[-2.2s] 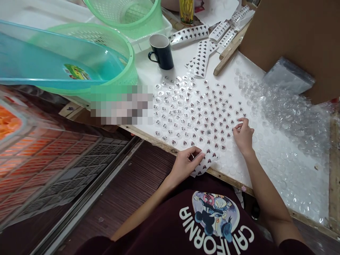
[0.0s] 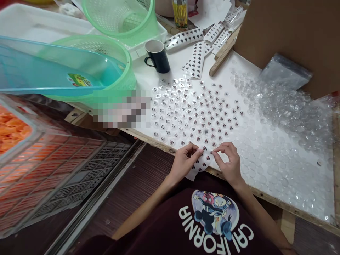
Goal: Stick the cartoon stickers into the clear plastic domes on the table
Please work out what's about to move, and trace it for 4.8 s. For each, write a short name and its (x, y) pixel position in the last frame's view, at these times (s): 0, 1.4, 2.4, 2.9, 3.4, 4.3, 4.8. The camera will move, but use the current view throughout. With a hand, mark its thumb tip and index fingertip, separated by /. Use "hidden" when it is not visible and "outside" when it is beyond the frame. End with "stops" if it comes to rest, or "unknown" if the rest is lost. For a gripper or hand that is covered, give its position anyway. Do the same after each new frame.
short cartoon sticker sheet: (202, 162) (200, 154) (200, 154) (200, 155) (203, 162) stops
left hand: (203, 150)/(200, 155) (196, 149)/(195, 152) (196, 150)/(195, 153) (196, 150)/(196, 153) (203, 154)/(200, 159) (210, 155)/(208, 159) (206, 154)/(204, 158)
right hand: (215, 151)/(215, 153) (219, 162)/(223, 153) (224, 155)/(225, 157) (223, 154)/(222, 154) (214, 154)/(216, 155) (226, 152)/(226, 149) (233, 150)/(241, 143)

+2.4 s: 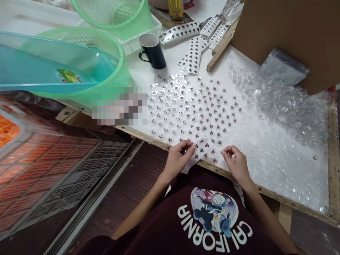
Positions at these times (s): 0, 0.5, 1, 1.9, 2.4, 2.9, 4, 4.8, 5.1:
short cartoon sticker sheet: (199, 152) (199, 152) (202, 159) (206, 159) (204, 158) (202, 156) stops
small cartoon sticker: hidden hidden hidden (225, 145) (231, 146) (228, 156) stops
left hand: (195, 147)/(194, 150) (195, 147)/(194, 150) (201, 151)/(198, 156) (209, 152)/(207, 156) (205, 151)/(203, 155) (202, 150)/(201, 153) stops
right hand: (223, 152)/(223, 154) (222, 151)/(221, 151) (213, 151)/(215, 152) (224, 149)/(225, 145) (232, 146)/(239, 139) (228, 156)/(230, 149) (240, 150)/(243, 144) (245, 140)/(255, 131) (233, 151)/(240, 140)

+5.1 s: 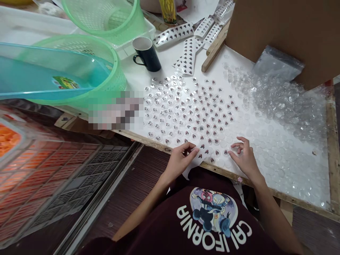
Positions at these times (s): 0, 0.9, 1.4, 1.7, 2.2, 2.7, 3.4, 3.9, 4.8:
short cartoon sticker sheet: (199, 156) (198, 156) (199, 156) (202, 157) (204, 158) (206, 157) (202, 157) stops
left hand: (198, 149)/(197, 153) (198, 149)/(196, 153) (199, 150)/(197, 154) (203, 152)/(200, 155) (205, 151)/(203, 152) (206, 151)/(203, 155) (203, 151)/(200, 155) stops
right hand: (230, 150)/(236, 138) (233, 145)/(233, 147) (226, 147)/(227, 146) (211, 154)/(213, 153) (212, 155)/(212, 153) (217, 151)/(218, 146) (228, 141)/(233, 134) (226, 142)/(225, 134) (222, 133)/(223, 131)

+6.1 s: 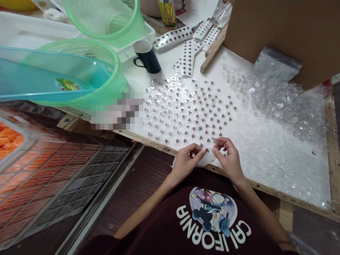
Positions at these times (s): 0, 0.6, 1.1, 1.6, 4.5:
long cartoon sticker strip: (188, 58) (188, 58) (188, 58) (188, 58) (196, 38)
left hand: (206, 151)/(203, 155) (198, 148)/(196, 152) (198, 148)/(196, 152) (199, 148)/(197, 152) (192, 26)/(192, 25)
right hand: (214, 149)/(216, 143) (223, 160)/(226, 154) (223, 161)/(221, 154) (233, 158)/(233, 161) (323, 151)/(321, 154)

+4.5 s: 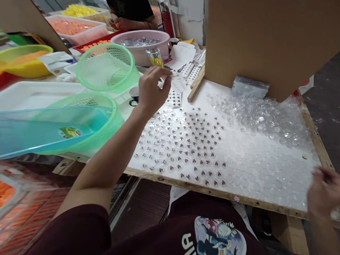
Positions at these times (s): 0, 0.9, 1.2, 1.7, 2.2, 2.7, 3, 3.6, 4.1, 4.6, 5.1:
long cartoon sticker strip: (178, 82) (199, 183) (201, 183) (202, 190) (204, 194) (208, 193) (206, 194) stops
small cartoon sticker: hidden hidden hidden hidden hidden (211, 163) (232, 133) (227, 130) stops
left hand: (172, 79)/(172, 77) (192, 165)/(203, 163) (196, 163)/(196, 162) (199, 163)/(197, 170) (204, 167)/(200, 175) (206, 170)/(202, 177) (201, 170)/(197, 177) stops
right hand: (302, 156)/(302, 159) (204, 160)/(204, 165) (204, 161)/(204, 166) (208, 162)/(208, 161) (214, 165)/(214, 159) (214, 162)/(218, 153) (232, 134)/(238, 127) (228, 130)/(228, 123) (234, 125)/(236, 120) (233, 132)/(235, 133) (235, 130)/(236, 129)

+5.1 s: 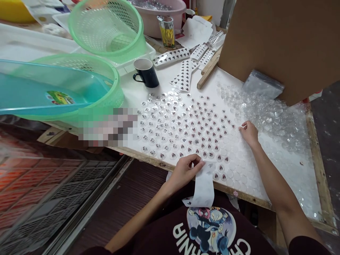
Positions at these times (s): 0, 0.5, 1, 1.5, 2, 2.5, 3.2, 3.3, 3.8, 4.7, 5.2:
long cartoon sticker strip: (204, 184) (202, 183) (202, 183) (202, 183) (201, 182) (199, 179) (187, 183) (187, 182) (176, 190) (180, 191) (180, 191)
small cartoon sticker: hidden hidden hidden hidden hidden hidden hidden hidden hidden (204, 156) (240, 132)
left hand: (203, 162)/(200, 169) (201, 161)/(198, 167) (201, 161)/(197, 167) (200, 160)/(197, 166) (199, 159)/(195, 165) (197, 156)/(198, 156) (203, 162)/(201, 156) (204, 166)/(202, 159) (195, 156)/(193, 157) (202, 161)/(196, 169) (198, 161)/(196, 167)
right hand: (241, 127)/(242, 126) (223, 126)/(223, 129) (224, 126)/(224, 128) (222, 123)/(222, 126) (209, 127)/(207, 127) (205, 153)/(205, 153) (199, 161)/(197, 152) (198, 164)/(195, 152) (198, 157)/(198, 161) (205, 156)/(212, 145) (239, 134)/(249, 129)

